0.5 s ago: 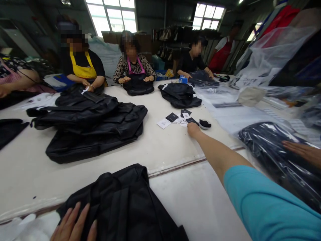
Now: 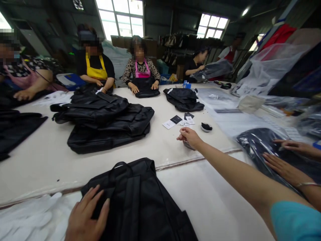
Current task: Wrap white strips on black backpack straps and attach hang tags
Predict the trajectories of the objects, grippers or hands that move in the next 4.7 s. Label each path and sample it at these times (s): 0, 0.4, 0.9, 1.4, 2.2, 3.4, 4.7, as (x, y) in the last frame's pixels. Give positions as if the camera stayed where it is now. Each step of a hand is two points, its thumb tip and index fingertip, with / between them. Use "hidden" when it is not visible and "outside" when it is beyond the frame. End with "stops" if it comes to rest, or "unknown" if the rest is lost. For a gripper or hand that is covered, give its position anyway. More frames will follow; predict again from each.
black and white hang tag: (188, 145) (161, 162) (140, 148) (140, 163) (138, 202) (133, 212) (126, 178)
left hand: (107, 202)/(106, 187) (120, 173)/(119, 171) (119, 170)/(119, 171) (118, 173)/(119, 175) (112, 192)/(113, 194) (118, 198)/(120, 203) (114, 228)/(126, 188)
right hand: (180, 132)/(179, 132) (142, 153)/(136, 152) (124, 166)/(122, 169) (137, 155)/(136, 157) (130, 191)/(124, 190) (123, 199)/(124, 200) (128, 177)/(128, 169)

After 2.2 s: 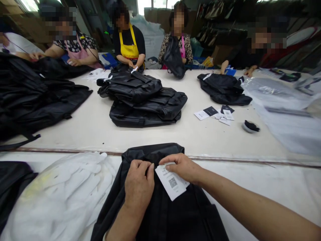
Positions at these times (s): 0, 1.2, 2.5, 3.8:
black and white hang tag: (172, 181) (169, 183) (166, 152) (161, 118)
left hand: (152, 165)/(152, 167) (157, 171)/(158, 176) (166, 199)/(168, 166) (160, 119)/(160, 116)
right hand: (168, 169)/(160, 166) (161, 174)/(161, 175) (168, 156)/(166, 148) (172, 159)/(167, 153)

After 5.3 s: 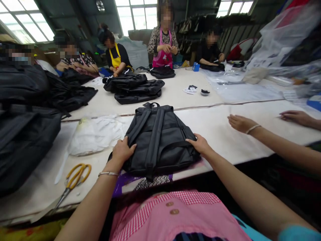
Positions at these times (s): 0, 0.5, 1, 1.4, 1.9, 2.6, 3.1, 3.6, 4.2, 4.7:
black backpack: (158, 141) (160, 142) (162, 143) (162, 146) (171, 144) (179, 144) (182, 149) (173, 146) (172, 143) (174, 141)

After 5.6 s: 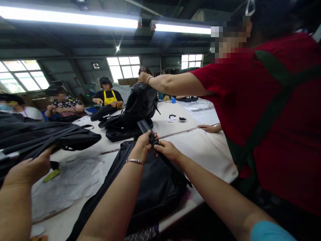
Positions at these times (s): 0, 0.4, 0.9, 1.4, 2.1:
left hand: (151, 131)/(153, 131) (146, 136)/(147, 135) unknown
right hand: (154, 148)/(155, 150) (163, 163)/(164, 168) (164, 156)/(163, 152) (161, 157)/(159, 154) (158, 150)/(157, 150)

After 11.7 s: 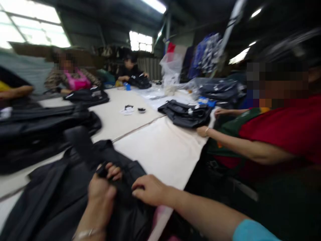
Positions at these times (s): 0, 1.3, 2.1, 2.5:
black backpack: (80, 204) (86, 227) (83, 236) (88, 239)
left hand: (106, 165)/(109, 168) (100, 155)/(105, 156) (99, 156)/(105, 156) (95, 153)/(104, 152)
right hand: (136, 195)/(132, 193) (125, 186)/(125, 188) (132, 206)/(128, 186) (120, 185)/(118, 183)

